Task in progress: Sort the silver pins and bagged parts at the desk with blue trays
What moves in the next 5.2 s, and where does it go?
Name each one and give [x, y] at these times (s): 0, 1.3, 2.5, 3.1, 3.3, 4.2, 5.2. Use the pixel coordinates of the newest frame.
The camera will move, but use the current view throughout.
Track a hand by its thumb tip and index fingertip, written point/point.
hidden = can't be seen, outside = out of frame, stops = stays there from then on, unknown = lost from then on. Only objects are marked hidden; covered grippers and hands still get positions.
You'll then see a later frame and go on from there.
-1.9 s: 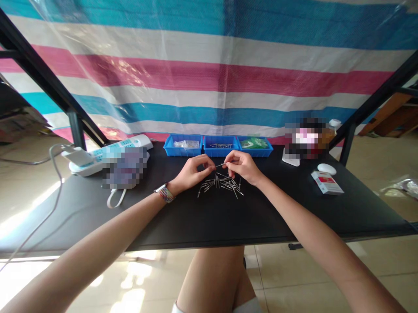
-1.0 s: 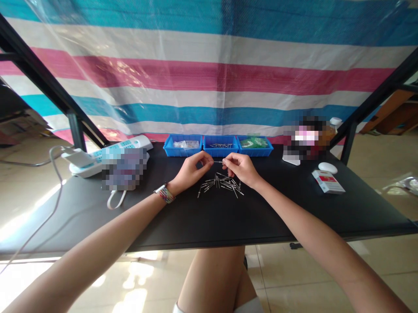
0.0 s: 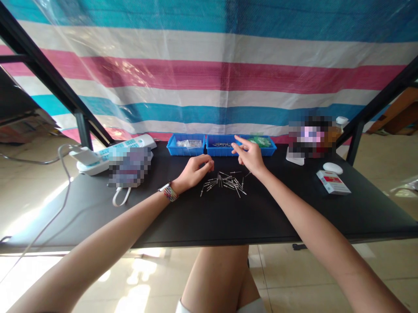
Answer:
left hand: [214, 162]/[210, 172] [216, 162]/[214, 163] [214, 158]/[210, 163] [210, 155]/[208, 162] [210, 156]/[209, 163] [218, 164]/[216, 165] [217, 162]/[214, 167]
right hand: [231, 146]/[231, 145] [223, 157]/[225, 158] [221, 162]/[226, 161] [230, 149]/[230, 145] [232, 162]/[230, 161] [224, 161]/[229, 162] [224, 160]/[227, 158]

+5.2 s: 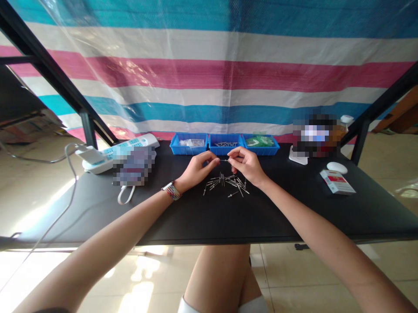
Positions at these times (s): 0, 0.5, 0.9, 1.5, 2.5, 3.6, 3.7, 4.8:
silver pin: hidden hidden hidden hidden [220, 171] [224, 159] stops
left hand: [221, 160]/[217, 166] [219, 162]/[214, 169] [217, 160]/[214, 169] [217, 173]/[221, 174] [220, 167]/[218, 169] [220, 161]/[216, 162] [220, 161]/[216, 162] [218, 159]/[214, 166]
right hand: [228, 159]/[230, 157] [227, 160]/[230, 160] [230, 153]/[233, 153] [227, 166]/[224, 168] [221, 175]/[221, 172] [226, 158]/[230, 163] [226, 159]/[229, 164] [226, 163]/[229, 162]

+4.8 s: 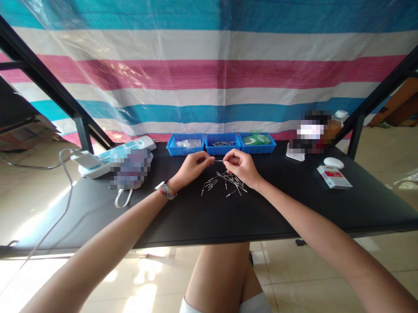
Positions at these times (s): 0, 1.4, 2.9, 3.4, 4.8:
left hand: [215, 159]/[211, 166] [215, 174]/[217, 174] [217, 161]/[213, 162] [215, 156]/[209, 164] [216, 166]/[213, 167]

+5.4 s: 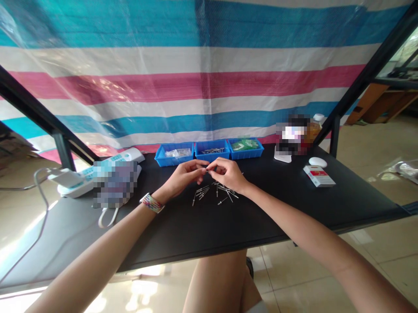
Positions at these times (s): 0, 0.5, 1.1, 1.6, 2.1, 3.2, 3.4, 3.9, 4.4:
silver pin: hidden hidden hidden hidden hidden [214, 175] [212, 171] [209, 169] [209, 168]
left hand: [207, 170]/[208, 167] [207, 170]/[204, 170] [206, 165]/[199, 175] [205, 168]/[202, 174] [204, 166]/[202, 178] [210, 181]/[211, 179] [208, 176]/[208, 175] [205, 169]/[203, 174] [205, 170]/[204, 176]
right hand: [210, 173]/[208, 172] [212, 164]/[216, 169] [209, 169]/[211, 169] [211, 164]/[212, 165] [210, 168]/[214, 167] [217, 174]/[218, 173] [214, 170]/[215, 167] [210, 169]/[215, 169] [210, 169]/[215, 167]

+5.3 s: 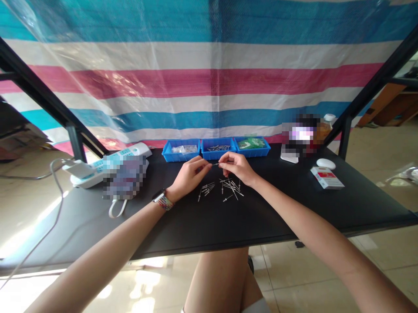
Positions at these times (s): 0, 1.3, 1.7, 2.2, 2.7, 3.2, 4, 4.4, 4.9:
left hand: [212, 166]/[210, 172] [211, 170]/[211, 174] [215, 175]/[214, 175] [212, 169]/[211, 175] [212, 168]/[210, 168] [211, 165]/[209, 173] [211, 166]/[210, 172] [210, 169]/[209, 170] [208, 171]/[210, 173]
right hand: [217, 165]/[221, 164] [223, 181]/[217, 177] [217, 173]/[218, 167] [215, 168]/[219, 165] [217, 162]/[220, 167] [217, 166]/[221, 164] [217, 166]/[222, 165] [228, 153]/[227, 147] [221, 180]/[213, 182]

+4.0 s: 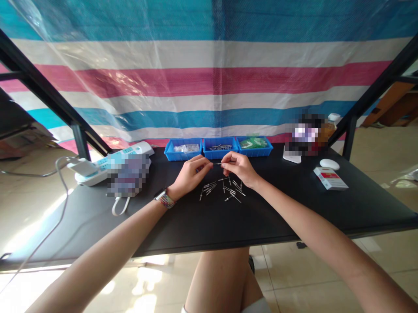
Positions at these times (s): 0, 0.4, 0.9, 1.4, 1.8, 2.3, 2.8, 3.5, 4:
silver pin: [223, 179] [223, 179] [219, 178] [216, 166] [216, 165] [216, 163] [217, 163] [216, 163] [222, 150]
right hand: [219, 166]/[224, 164] [230, 152]/[229, 147] [223, 179]/[215, 182] [219, 165]/[219, 165] [218, 166]/[222, 165] [219, 162]/[222, 164] [220, 160]/[222, 166] [219, 163]/[222, 165] [224, 152]/[226, 150]

